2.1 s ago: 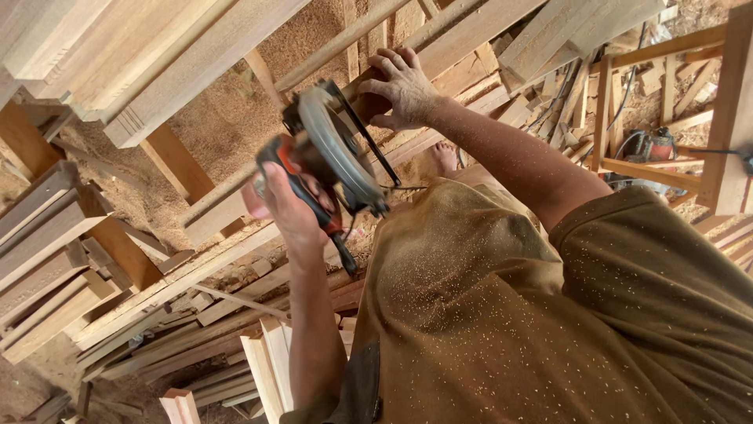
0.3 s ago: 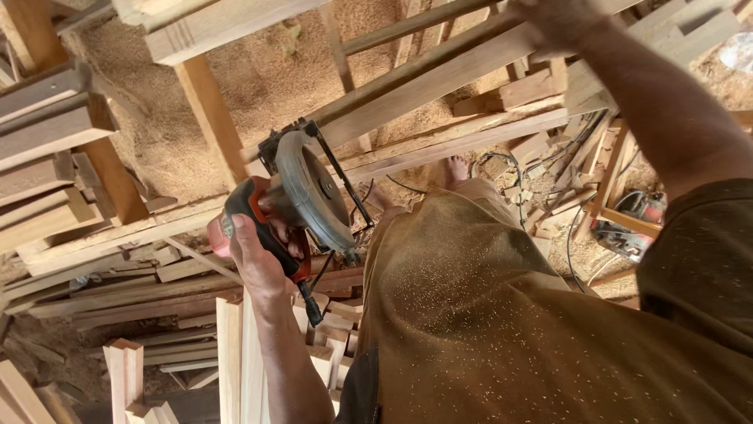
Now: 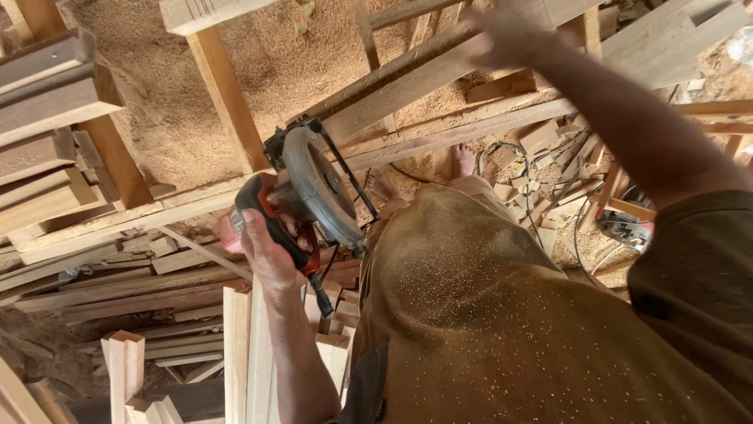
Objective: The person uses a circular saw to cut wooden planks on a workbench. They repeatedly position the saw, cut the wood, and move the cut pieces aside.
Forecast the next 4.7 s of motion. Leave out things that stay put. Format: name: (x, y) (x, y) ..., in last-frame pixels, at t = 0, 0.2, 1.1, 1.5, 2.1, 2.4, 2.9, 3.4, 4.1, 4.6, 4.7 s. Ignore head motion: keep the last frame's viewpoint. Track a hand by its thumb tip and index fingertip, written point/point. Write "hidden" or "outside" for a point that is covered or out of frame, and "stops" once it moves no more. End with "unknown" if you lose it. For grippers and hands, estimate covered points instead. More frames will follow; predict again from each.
red and grey circular saw: (300, 203) (287, 198) (297, 183) (290, 182) (282, 176) (278, 171) (273, 165) (268, 156) (259, 142) (251, 141) (261, 167)
long wooden plank with saw grooves: (453, 57) (415, 65) (417, 85) (408, 87) (407, 86) (405, 84) stops
left hand: (245, 212)/(270, 186) (239, 203)/(260, 178) (249, 186)/(267, 163) (243, 185)/(272, 171) (233, 179)/(265, 165) (229, 174)/(261, 158) (221, 164)/(256, 160) (216, 157)/(250, 159) (201, 138)/(237, 141) (190, 140)/(227, 133) (203, 171)/(236, 151)
right hand: (435, 79)/(428, 29) (360, 131)/(347, 92) (348, 136)/(337, 104) (344, 136)/(334, 105) (342, 136)/(331, 104) (340, 135)/(330, 103) (339, 134)/(327, 102) (337, 135)/(328, 104) stops

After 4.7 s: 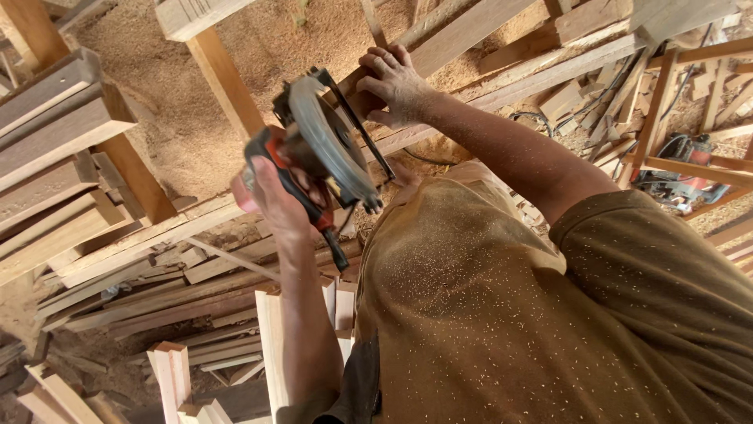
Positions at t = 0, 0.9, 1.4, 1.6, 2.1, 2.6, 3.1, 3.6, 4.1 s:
red and grey circular saw: (308, 153) (292, 132) (274, 152) (254, 195) (195, 272) (243, 255) (485, 142) (713, 64) outside
long wooden plank with saw grooves: (456, 28) (459, 21) (460, 20) (446, 29) (357, 50) (335, 65) (490, 26) (558, 24) (569, 34)
left hand: (253, 163)/(280, 140) (232, 136)/(262, 121) (215, 163)/(251, 145) (197, 217)/(228, 188) (140, 306)/(162, 265) (188, 285)/(211, 246) (444, 154)/(449, 139) (692, 49)/(677, 65) outside/(730, 43)
right hand: (372, 119)/(356, 87) (374, 117)/(361, 86) (418, 98)/(388, 41) (468, 61)/outside (345, 93)/(331, 33) outside outside (684, 19)/outside (686, 37)/outside

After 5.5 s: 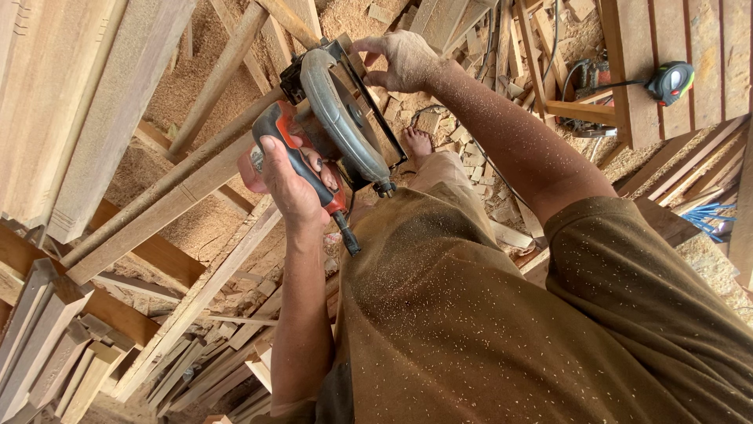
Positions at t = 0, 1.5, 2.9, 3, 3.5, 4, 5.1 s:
red and grey circular saw: (320, 132) (302, 111) (280, 88) (297, 113) (298, 121) (268, 83) (138, 344)
long wooden plank with saw grooves: (221, 163) (210, 164) (209, 166) (211, 166) (208, 166) (200, 167) (86, 243)
left hand: (261, 144)/(297, 144) (238, 117)/(278, 120) (208, 87)/(252, 98) (229, 118)/(270, 121) (233, 128)/(274, 130) (191, 66)/(236, 86) (90, 384)/(113, 349)
right hand: (370, 82)/(352, 46) (367, 85)/(352, 47) (357, 79)/(346, 54) (357, 78)/(348, 55) (354, 85)/(350, 58) (352, 85)/(348, 56) (274, 87)/(263, 63)

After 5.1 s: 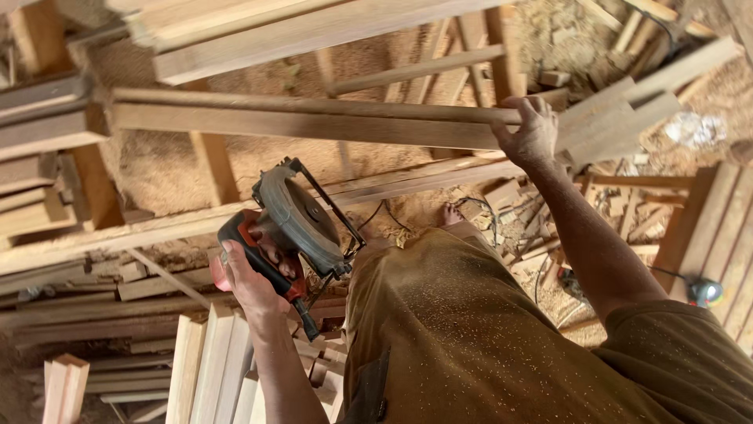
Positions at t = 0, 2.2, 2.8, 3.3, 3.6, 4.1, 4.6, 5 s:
red and grey circular saw: (285, 233) (215, 314) (202, 312) (185, 296) (179, 284) (154, 270) (148, 257) (208, 244)
long wooden plank with saw grooves: (324, 121) hidden (478, 112) (433, 122) (419, 129) (373, 138) (397, 149) (397, 155)
left hand: (227, 240)/(250, 222) (148, 351)/(176, 321) (130, 346)/(165, 310) (122, 321)/(158, 292) (123, 302)/(150, 274) (97, 288)/(135, 265) (97, 269)/(139, 248) (162, 240)/(198, 226)

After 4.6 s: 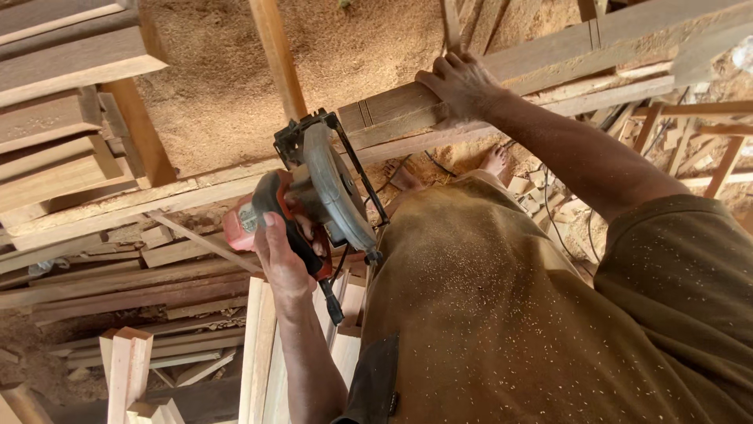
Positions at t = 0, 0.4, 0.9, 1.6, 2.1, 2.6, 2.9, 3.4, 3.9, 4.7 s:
red and grey circular saw: (309, 198) (369, 179) (383, 162) (387, 156) (386, 155) (380, 151) (377, 149) (380, 143) (381, 132) (377, 117)
long wooden plank with saw grooves: (553, 59) (542, 69) (540, 70) (536, 72) (536, 71) (538, 71) (539, 71) (542, 72) (543, 71) (550, 71)
left hand: (266, 213)/(289, 189) (328, 176)/(349, 159) (344, 161)/(355, 137) (351, 158)/(368, 150) (347, 156)/(365, 145) (342, 152)/(351, 131) (338, 147)/(341, 123) (340, 144)/(358, 137) (340, 126)/(362, 130) (335, 107)/(354, 118)
right hand: (434, 130)/(415, 77) (408, 122)/(413, 81) stops

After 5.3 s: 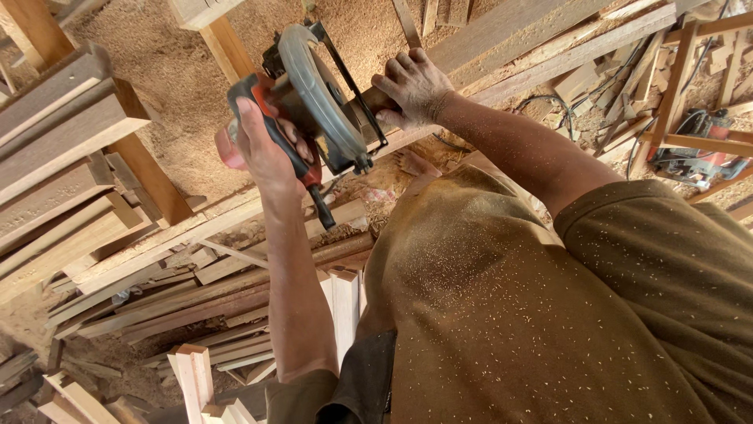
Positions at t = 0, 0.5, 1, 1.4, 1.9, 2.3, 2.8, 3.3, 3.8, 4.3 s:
red and grey circular saw: (294, 108) (330, 181) (308, 148) (285, 110) (258, 206) (250, 248) (347, 179) (449, 110) (457, 99) (457, 92)
long wooden plank with saw grooves: (509, 33) (510, 33) (511, 33) (533, 21) (532, 11) (474, 30) (477, 45) (479, 36) stops
left hand: (238, 107)/(275, 112) (285, 193)/(298, 161) (254, 150)/(271, 127) (224, 103)/(262, 107) (202, 235)/(219, 196) (200, 285)/(213, 243) (303, 194)/(319, 168) (411, 107)/(428, 110) (413, 91)/(429, 95) (414, 85)/(428, 96)
right hand: (377, 116)/(379, 78) (376, 121)/(375, 80) (376, 122)/(379, 83) (379, 119)/(380, 80) (463, 86)/(440, 35) (367, 104)/(345, 48) (460, 50)/(466, 3) (471, 58)/(478, 12) (469, 62)/(478, 19) (468, 62)/(478, 19)

